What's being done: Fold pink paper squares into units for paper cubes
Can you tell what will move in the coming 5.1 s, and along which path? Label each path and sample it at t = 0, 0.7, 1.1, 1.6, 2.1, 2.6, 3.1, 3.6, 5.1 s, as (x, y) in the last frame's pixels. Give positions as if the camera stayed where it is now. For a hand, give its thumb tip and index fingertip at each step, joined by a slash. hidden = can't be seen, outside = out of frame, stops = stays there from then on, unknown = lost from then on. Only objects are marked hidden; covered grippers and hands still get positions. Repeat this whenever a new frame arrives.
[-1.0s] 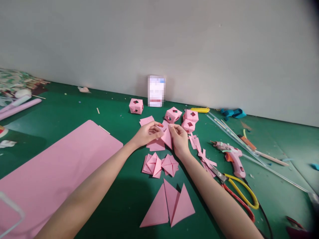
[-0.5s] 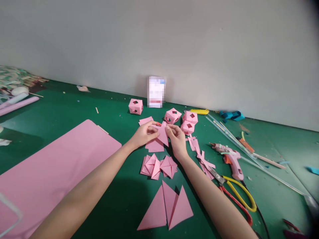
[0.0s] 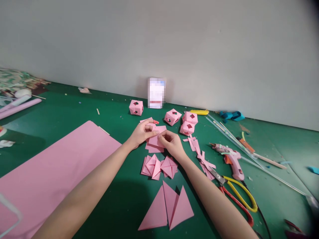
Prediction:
pink paper square: (158, 132) (156, 135) (157, 134) (156, 133) (157, 123) (160, 121) (157, 124) (151, 128) (157, 131)
left hand: (160, 131)/(158, 123) (155, 127)/(153, 118) (154, 126)/(152, 117) (152, 125)/(150, 116) (152, 120)/(153, 118) (155, 125)/(154, 118) (156, 127)/(155, 119) (156, 129)/(155, 123) (159, 129)/(157, 121)
right hand: (159, 135)/(160, 139) (161, 137)/(163, 141) (163, 136)/(165, 140) (165, 135)/(168, 140) (166, 129)/(166, 134) (169, 127)/(168, 131) (167, 128)/(166, 133) (158, 134)/(158, 136) (164, 136)/(160, 128)

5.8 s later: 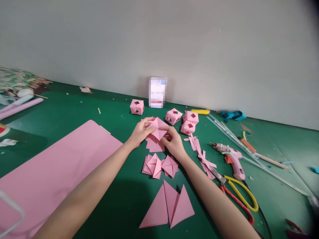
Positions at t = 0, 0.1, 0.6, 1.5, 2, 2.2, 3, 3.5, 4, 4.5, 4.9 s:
left hand: (157, 127)/(156, 120) (157, 127)/(156, 120) (162, 133)/(160, 124) (161, 132)/(158, 122) (160, 130)/(156, 121) (160, 134)/(158, 122) (156, 123)/(151, 115) (153, 124)/(152, 116) (156, 126)/(155, 119) (158, 129)/(155, 118) (153, 126)/(152, 116)
right hand: (163, 138)/(159, 129) (163, 138)/(160, 130) (162, 132)/(163, 133) (160, 133)/(163, 135) (164, 134)/(165, 136) (162, 135)/(164, 138) (163, 133)/(166, 136) (162, 130)/(161, 131) (158, 134)/(157, 135) (164, 129)/(164, 139) (155, 140)/(158, 126)

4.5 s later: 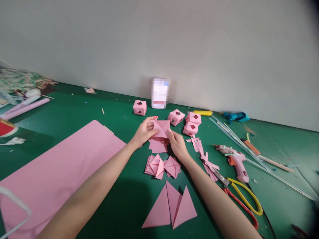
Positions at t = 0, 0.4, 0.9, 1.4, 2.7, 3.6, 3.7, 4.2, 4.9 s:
pink paper square: (161, 129) (155, 129) (163, 135) (167, 129) (167, 130) (166, 130) (166, 131) (164, 132) (161, 131)
left hand: (161, 130)/(158, 119) (156, 126)/(155, 117) (163, 134)/(162, 123) (161, 126)/(161, 122) (165, 133)/(162, 125) (166, 136)/(164, 127) (166, 136)/(163, 127) (166, 137)/(164, 128) (165, 135)/(162, 126)
right hand: (167, 129)/(166, 140) (158, 140)/(160, 127) (160, 139)/(160, 132) (164, 133)/(165, 131) (166, 131)/(166, 132) (167, 131)/(167, 134) (168, 130)/(168, 134) (167, 131)/(168, 136) (164, 132)/(167, 137)

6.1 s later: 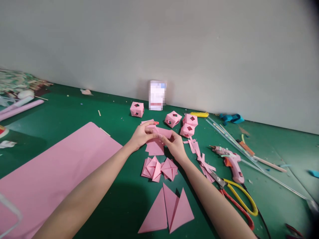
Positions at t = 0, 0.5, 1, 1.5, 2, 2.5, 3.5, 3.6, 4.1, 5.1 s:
left hand: (161, 134)/(158, 123) (160, 132)/(156, 123) (162, 136)/(160, 126) (160, 137)/(159, 127) (158, 134)/(157, 123) (157, 135)/(156, 125) (160, 129)/(156, 132) (160, 130)/(157, 132) (160, 132)/(158, 127) (158, 130)/(153, 124)
right hand: (161, 134)/(163, 136) (164, 132)/(164, 134) (162, 135)/(162, 136) (163, 135)/(164, 136) (165, 130)/(165, 133) (163, 138)/(163, 140) (168, 129)/(162, 130) (171, 128)/(163, 129) (162, 135)/(163, 131) (166, 132)/(166, 131)

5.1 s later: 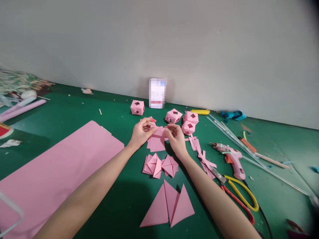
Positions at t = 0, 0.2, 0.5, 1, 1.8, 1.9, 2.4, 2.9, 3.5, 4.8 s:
left hand: (158, 128)/(153, 122) (160, 130)/(156, 122) (158, 132)/(156, 123) (155, 128)/(154, 121) (162, 129)/(158, 121) (161, 129)/(157, 121) (160, 129)/(157, 122) (158, 129)/(158, 129) (160, 132)/(158, 130) (153, 122)/(158, 125)
right hand: (166, 130)/(167, 129) (161, 132)/(162, 136) (161, 135)/(164, 140) (169, 129)/(170, 128) (161, 132)/(161, 132) (160, 133)/(161, 133) (165, 131)/(163, 131) stops

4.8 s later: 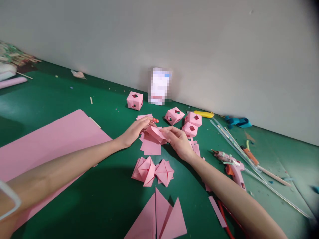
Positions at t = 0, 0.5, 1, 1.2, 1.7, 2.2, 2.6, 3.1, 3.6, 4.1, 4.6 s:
pink paper square: (156, 133) (159, 135) (161, 136) (160, 137) (159, 142) stops
left hand: (150, 120)/(156, 123) (157, 131)/(157, 124) (158, 136)/(158, 126) (158, 136)/(158, 126) (158, 138)/(158, 127) (158, 138)/(158, 128) (159, 139)/(159, 129) (159, 136)/(158, 127) (158, 138)/(158, 128) (158, 138)/(158, 130) (155, 137)/(157, 130)
right hand: (165, 132)/(161, 132) (158, 138)/(160, 132) (161, 132)/(161, 136) (159, 134)/(162, 138) (159, 135)/(163, 139) (160, 134)/(162, 138) (160, 133)/(164, 139) (160, 133)/(162, 138) (160, 134)/(163, 140) (160, 135)/(162, 140) (161, 134)/(165, 141)

